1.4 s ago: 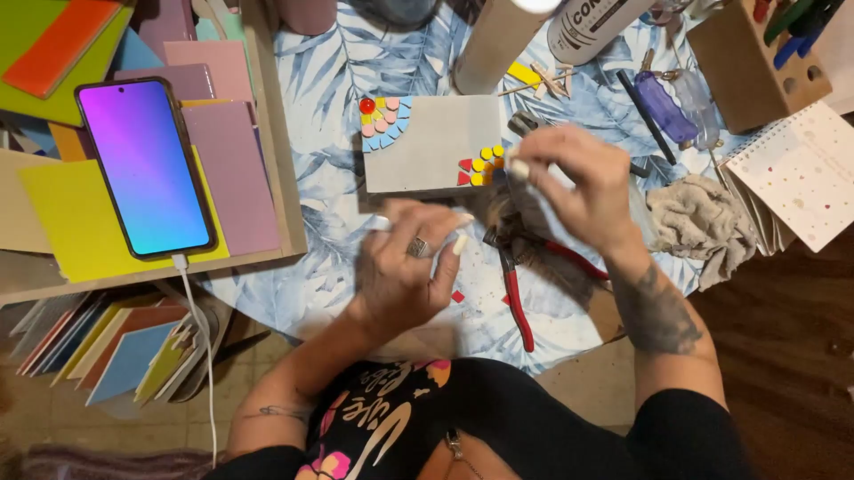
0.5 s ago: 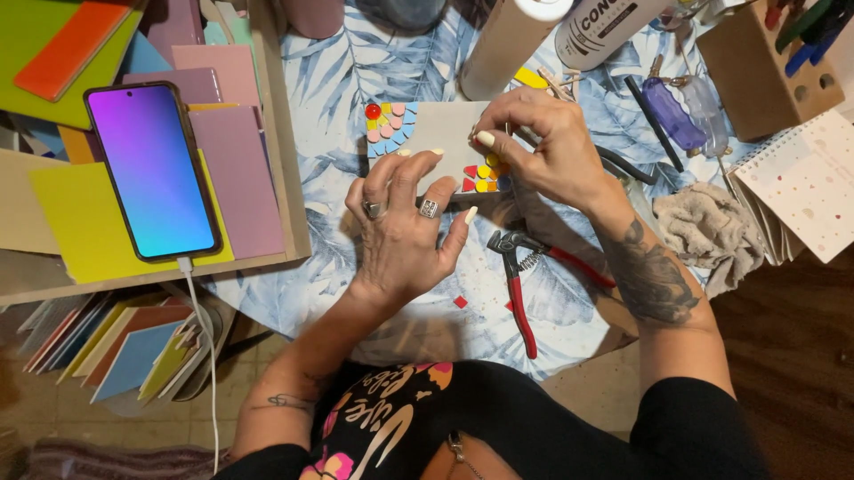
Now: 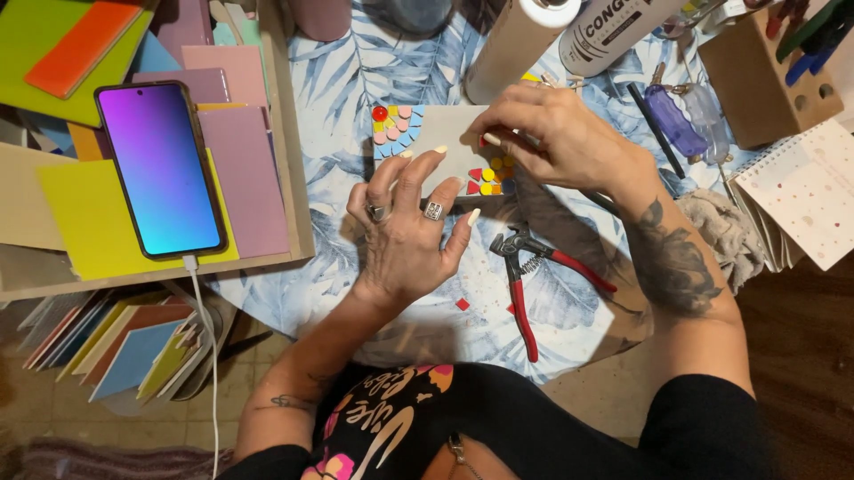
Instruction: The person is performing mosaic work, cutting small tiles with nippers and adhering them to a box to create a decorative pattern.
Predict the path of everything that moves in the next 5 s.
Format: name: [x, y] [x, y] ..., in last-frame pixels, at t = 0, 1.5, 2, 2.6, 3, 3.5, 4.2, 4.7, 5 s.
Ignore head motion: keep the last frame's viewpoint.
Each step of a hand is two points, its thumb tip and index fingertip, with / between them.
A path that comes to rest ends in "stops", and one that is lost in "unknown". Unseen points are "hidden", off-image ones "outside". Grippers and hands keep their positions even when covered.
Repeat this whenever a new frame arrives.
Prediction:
red-handled tile nippers: [519, 255] [519, 255] [519, 255] [519, 255] [519, 255] [519, 255] [546, 260] [651, 255] [607, 247]
small red mosaic tile: [484, 141] hidden [480, 154] [480, 157] stops
left hand: [468, 212]/[453, 188] [467, 209]/[455, 188] [469, 212]/[457, 189] [472, 208]/[460, 179] [471, 208]/[461, 181] [460, 227]/[449, 191] [447, 294]/[458, 285] [502, 315]/[523, 305] [512, 308]/[514, 312]
right hand: [487, 137]/[474, 130] [484, 137]/[480, 132] [496, 145]/[494, 145] [493, 144]/[494, 144] [491, 147]/[490, 145] [537, 165]/[528, 152] [545, 290]/[560, 296] [655, 304]/[643, 304] [612, 287]/[614, 289]

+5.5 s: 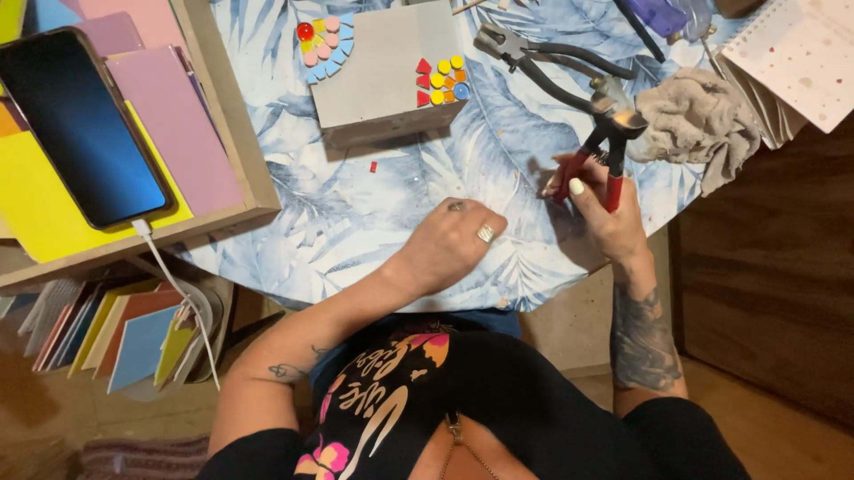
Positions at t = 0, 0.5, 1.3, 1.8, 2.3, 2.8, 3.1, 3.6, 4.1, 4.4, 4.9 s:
red-handled tile nippers: [611, 133] [527, 179] [499, 190] [501, 192] [501, 191] [499, 192] [498, 191] [498, 192] [509, 182] [517, 171] [514, 177]
left hand: [488, 222]/[496, 227] [447, 186]/[451, 170] [439, 183]/[444, 177] [436, 184]/[439, 178] [440, 183]/[444, 202] [440, 184]/[444, 205] [438, 185]/[442, 205] [436, 186]/[442, 207] [441, 194]/[446, 215] [444, 200]/[437, 221] [440, 185]/[442, 183]
right hand: [567, 185]/[553, 161] [557, 201]/[546, 174] [543, 210]/[527, 174] [543, 213]/[528, 181] [543, 212]/[528, 183] [539, 214]/[527, 185] [538, 213]/[526, 187] [535, 215]/[524, 191] [533, 210]/[523, 178] [511, 208]/[515, 207] [524, 216]/[513, 190]

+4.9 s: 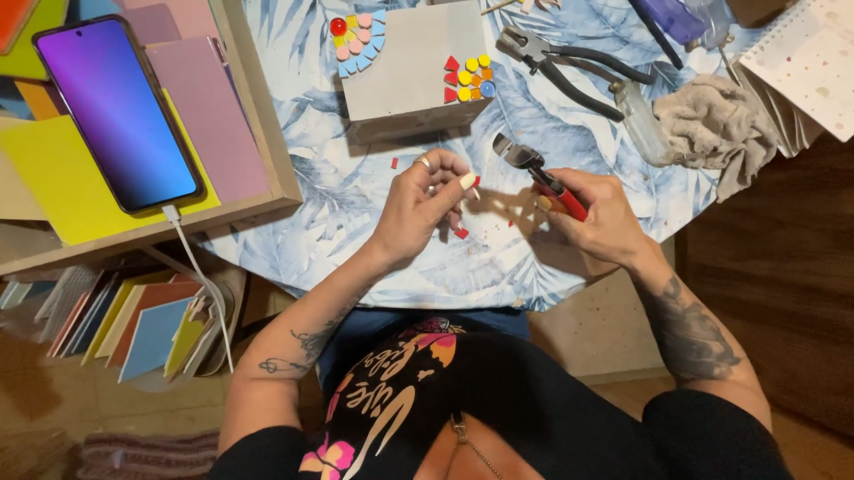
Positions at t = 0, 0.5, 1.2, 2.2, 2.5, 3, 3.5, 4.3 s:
red-handled tile nippers: [539, 173] [525, 187] [521, 194] [522, 193] [524, 194] stops
left hand: [468, 178]/[468, 177] [466, 180]/[471, 177] [471, 174]/[470, 172] [463, 174]/[468, 195] [465, 177]/[469, 196] [468, 176]/[469, 198] stops
right hand: [546, 213]/[536, 187] [556, 217]/[548, 186] [545, 225]/[536, 189] stops

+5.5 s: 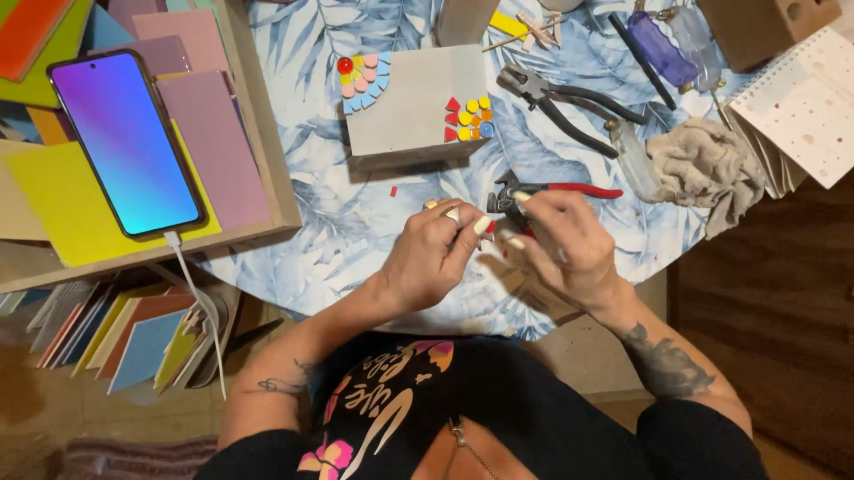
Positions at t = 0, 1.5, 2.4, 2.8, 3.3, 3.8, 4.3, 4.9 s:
red-handled tile nippers: [523, 199] [523, 199] [523, 199] [523, 199] [523, 199] [523, 199] [528, 197] [593, 192]
small red mosaic tile: [490, 228] hidden [464, 90] [461, 96] stops
left hand: [480, 218]/[482, 239] [463, 217]/[472, 207] [470, 213]/[472, 205] [469, 213]/[471, 205] [467, 213]/[470, 206] [437, 195]/[442, 188] [429, 233]/[433, 225] [451, 265]/[447, 263]
right hand: [514, 237]/[522, 204] [474, 65]/[458, 69] [468, 62]/[455, 65] [475, 69]/[453, 74] [469, 73]/[451, 77] [542, 124]/[546, 118] [531, 232]/[550, 234] [585, 228]/[586, 222]

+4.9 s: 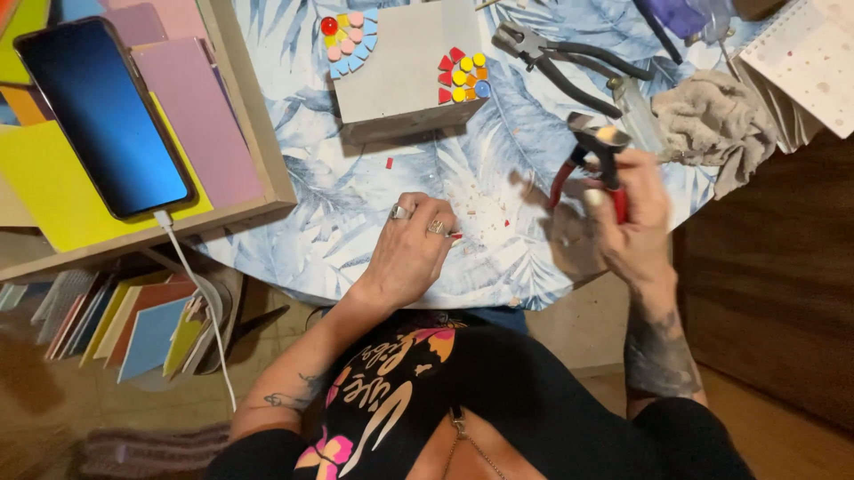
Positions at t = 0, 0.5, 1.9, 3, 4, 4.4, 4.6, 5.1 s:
red-handled tile nippers: [598, 149] [553, 177] [519, 191] [519, 194] [517, 200] [518, 199] [534, 189] [526, 203]
small red mosaic tile: [456, 236] hidden [472, 185] [475, 192] [474, 196] stops
left hand: [452, 235]/[448, 233] [460, 198]/[463, 190] [456, 177]/[463, 175] [463, 186]/[466, 207] [466, 189]/[469, 208] [464, 188]/[467, 207] [465, 189]/[468, 210] [468, 189]/[475, 205]
right hand: [590, 186]/[590, 181] [542, 203]/[539, 178] [558, 217]/[544, 182] [558, 221]/[537, 178] [558, 225]/[541, 196] [558, 222]/[545, 195] [556, 216]/[541, 184] [551, 231]/[540, 199]

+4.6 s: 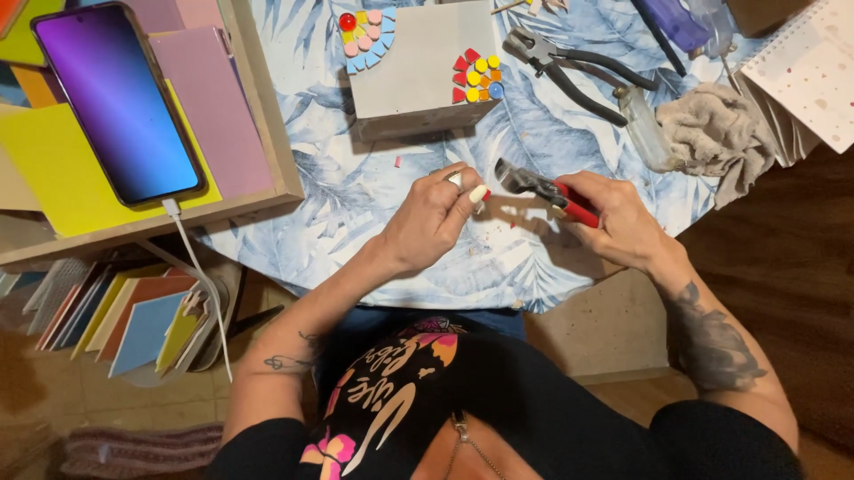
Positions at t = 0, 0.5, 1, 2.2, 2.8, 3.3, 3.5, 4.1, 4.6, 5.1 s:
red-handled tile nippers: [544, 189] [535, 202] [532, 206] stops
left hand: [477, 186]/[479, 208] [481, 186]/[486, 202] [484, 187]/[479, 196] [474, 190]/[476, 206] [470, 196]/[472, 215] [465, 199]/[468, 217] [468, 200]/[468, 220] [476, 191]/[478, 208] stops
right hand: [563, 218]/[549, 186] [558, 232]/[548, 200] [564, 235]/[549, 198] [555, 236]/[543, 196] [553, 238]/[539, 201] [550, 239]/[536, 202] [550, 240]/[537, 203] [557, 236]/[542, 200] stops

